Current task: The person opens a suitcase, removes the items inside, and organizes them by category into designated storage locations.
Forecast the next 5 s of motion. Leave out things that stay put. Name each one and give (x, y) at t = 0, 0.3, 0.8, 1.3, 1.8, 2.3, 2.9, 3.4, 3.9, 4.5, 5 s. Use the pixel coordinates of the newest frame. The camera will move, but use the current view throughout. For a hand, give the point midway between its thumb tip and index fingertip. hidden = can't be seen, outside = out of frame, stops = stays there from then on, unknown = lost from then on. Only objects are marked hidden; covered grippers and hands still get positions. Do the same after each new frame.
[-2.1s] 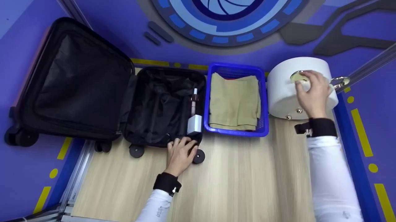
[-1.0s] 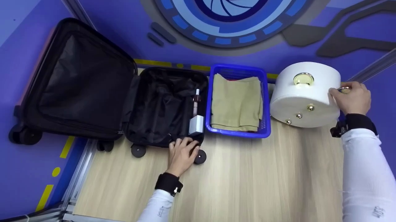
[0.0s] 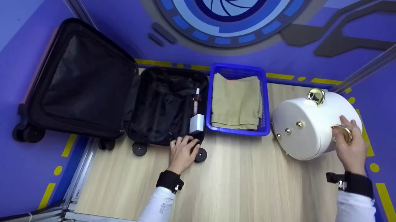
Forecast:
white cosmetics organizer with drawers: (315, 125) (315, 138) (313, 150) (310, 157) stops
left hand: (201, 144) (201, 144) (201, 144) (202, 144) (245, 153) (286, 159) (294, 164) (277, 170) (267, 173) (250, 153) (207, 119)
right hand: (339, 125) (337, 141) (335, 155) (331, 166) (333, 161) (334, 162) stops

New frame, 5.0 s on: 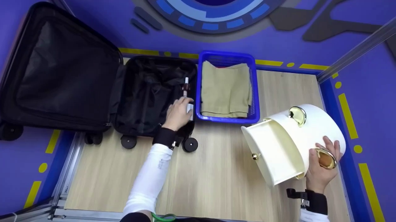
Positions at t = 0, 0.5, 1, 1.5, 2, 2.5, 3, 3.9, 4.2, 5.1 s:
small white box: (189, 112) (190, 113) (187, 111) (188, 100) (233, 110) (264, 135) (277, 143) stops
left hand: (196, 108) (193, 115) (191, 113) (188, 103) (227, 115) (265, 137) (276, 145) (272, 148) (272, 149) (258, 150)

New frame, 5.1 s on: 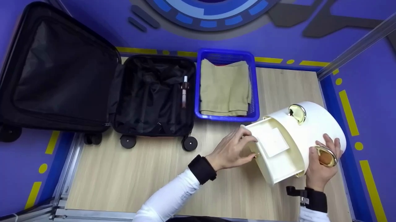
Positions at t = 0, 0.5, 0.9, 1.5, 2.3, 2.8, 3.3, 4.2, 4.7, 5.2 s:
left hand: (258, 149) (256, 157) (265, 155) (279, 151) (272, 149) (273, 151) (270, 153) (251, 159) (250, 156) (216, 110)

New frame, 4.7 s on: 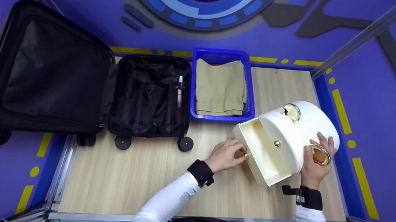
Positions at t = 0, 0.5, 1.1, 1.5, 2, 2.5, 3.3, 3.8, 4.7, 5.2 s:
pink lip gloss tube: (179, 98) (179, 98) (180, 95) (180, 93) hidden hidden (216, 105) (253, 129) hidden hidden
left hand: (246, 156) (212, 110) (186, 98) (186, 106) (184, 113) (184, 104) (220, 111) (255, 133) (260, 157) (261, 157)

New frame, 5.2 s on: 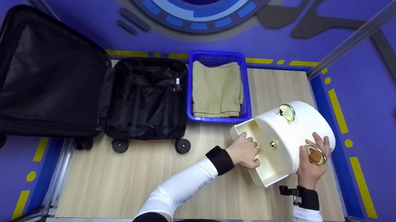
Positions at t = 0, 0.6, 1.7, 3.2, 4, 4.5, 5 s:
left hand: (258, 158) (251, 151) (247, 159) (260, 150) (256, 152) stops

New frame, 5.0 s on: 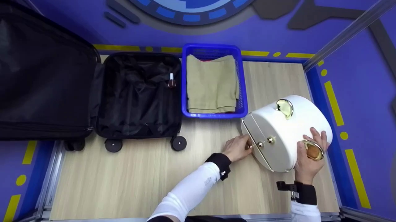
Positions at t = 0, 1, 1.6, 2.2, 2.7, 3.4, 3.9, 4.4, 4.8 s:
dark red nail polish bottle with white cap: (171, 81) (171, 81) (171, 81) (171, 81) (172, 82) (173, 86) (171, 86) (169, 85) (180, 92)
left hand: (252, 149) (230, 160) (229, 158) (201, 111) (178, 88) (179, 95) (177, 103) (176, 90) (188, 96)

